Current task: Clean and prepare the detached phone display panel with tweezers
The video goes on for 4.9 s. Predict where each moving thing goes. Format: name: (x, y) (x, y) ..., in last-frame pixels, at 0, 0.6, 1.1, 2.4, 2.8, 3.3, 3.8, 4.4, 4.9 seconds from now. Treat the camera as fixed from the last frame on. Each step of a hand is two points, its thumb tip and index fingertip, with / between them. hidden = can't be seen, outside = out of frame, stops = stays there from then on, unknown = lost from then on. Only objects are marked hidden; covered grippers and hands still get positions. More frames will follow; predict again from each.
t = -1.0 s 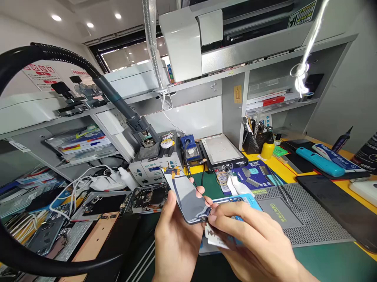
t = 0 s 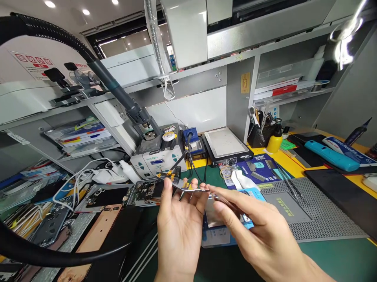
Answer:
left hand: (170, 180)/(183, 178) (173, 179)/(185, 181) (175, 179)/(186, 182) (180, 180)/(190, 184) (182, 180)/(190, 184) (181, 181)/(189, 182) (179, 181)/(182, 182) (198, 172)/(198, 175) (195, 175)/(194, 176)
right hand: (219, 205)/(207, 195) (223, 204)/(216, 202) (224, 204)/(215, 202) (224, 205)/(215, 203) (223, 206)/(215, 203) (225, 205)/(218, 204) (223, 206)/(219, 208) (225, 201)/(217, 188) (214, 203)/(201, 194)

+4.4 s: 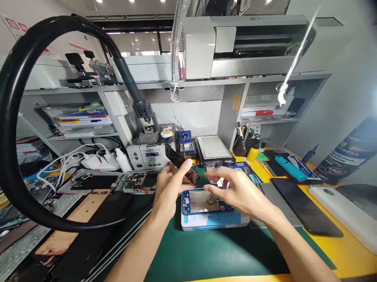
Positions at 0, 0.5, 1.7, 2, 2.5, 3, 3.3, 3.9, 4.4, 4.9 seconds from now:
left hand: (191, 161)/(190, 165) (188, 164)/(186, 167) (192, 168)/(180, 167) (191, 169)/(179, 167) (193, 171)/(177, 164) (193, 174)/(180, 163) (194, 177)/(179, 160) (195, 180)/(179, 157) stops
right hand: (207, 188)/(203, 178) (199, 188)/(190, 180) (204, 191)/(198, 185) (204, 192)/(198, 187) (204, 193)/(198, 189) (203, 193)/(195, 191) (203, 195)/(194, 192) (202, 196)/(193, 197) stops

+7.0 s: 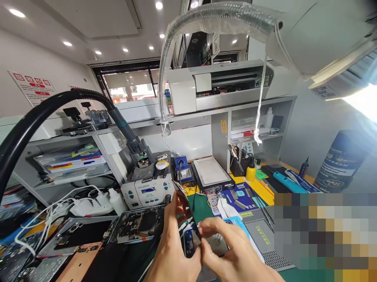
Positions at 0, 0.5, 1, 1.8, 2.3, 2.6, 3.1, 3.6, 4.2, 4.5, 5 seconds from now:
right hand: (207, 241)/(200, 233) (206, 239)/(196, 228) (205, 236)/(197, 235) (204, 239)/(200, 234) (208, 231)/(217, 244) (205, 231)/(202, 233) (199, 238)/(196, 241) (204, 229)/(202, 236) (208, 226)/(205, 240) (207, 228)/(203, 245) (208, 232)/(203, 246)

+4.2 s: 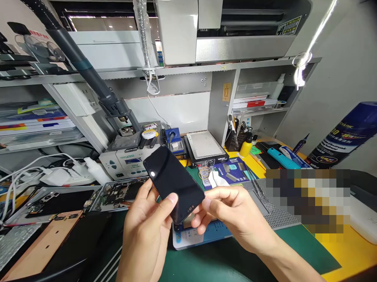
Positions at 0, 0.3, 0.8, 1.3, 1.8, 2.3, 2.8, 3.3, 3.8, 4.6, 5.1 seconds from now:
left hand: (176, 189)/(166, 169) (178, 190)/(171, 175) (179, 192)/(175, 195) (179, 195)/(177, 195) (186, 191)/(185, 204) (184, 192)/(181, 203) (182, 192)/(178, 202) (180, 192)/(172, 201) (181, 193)/(175, 203) (183, 193)/(181, 194) (194, 194)/(182, 189)
right hand: (201, 200)/(196, 214) (200, 201)/(194, 219) (200, 205)/(194, 220) (205, 210)/(199, 225) (212, 209)/(205, 219) (210, 209)/(202, 222) (208, 209)/(200, 222) (206, 206)/(199, 218) (204, 207)/(197, 219) (205, 208)/(197, 221) (207, 204)/(214, 209)

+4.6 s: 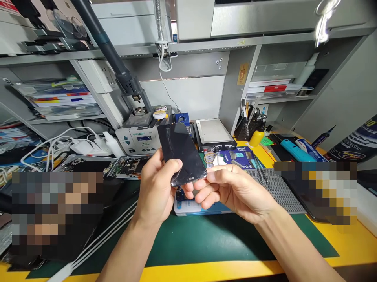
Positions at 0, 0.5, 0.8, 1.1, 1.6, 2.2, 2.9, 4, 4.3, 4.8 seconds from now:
left hand: (186, 161)/(183, 161) (195, 159)/(185, 154) (191, 157)/(186, 156) (191, 158)/(186, 155) (190, 158)/(185, 167) (187, 161)/(191, 167) (190, 159)/(188, 164) (180, 180)/(187, 169) (177, 179)/(188, 169) (181, 178)/(192, 167)
right hand: (204, 176)/(196, 186) (207, 171)/(212, 176) (207, 171)/(212, 176) (204, 170)/(209, 176) (205, 170)/(207, 174) (206, 169)/(207, 171) (208, 168)/(210, 169) (207, 175)/(211, 174) (206, 174)/(211, 172) (207, 178)/(214, 176)

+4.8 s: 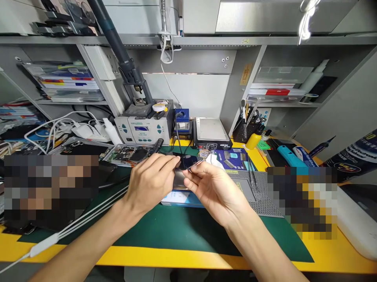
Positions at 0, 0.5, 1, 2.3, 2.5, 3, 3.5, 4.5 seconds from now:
right hand: (191, 169)/(198, 168) (193, 170)/(200, 169) (195, 171)/(201, 170) (191, 174)/(198, 169) (189, 173)/(197, 169) (190, 173)/(198, 170) (190, 172)/(197, 167) (188, 170)/(199, 160)

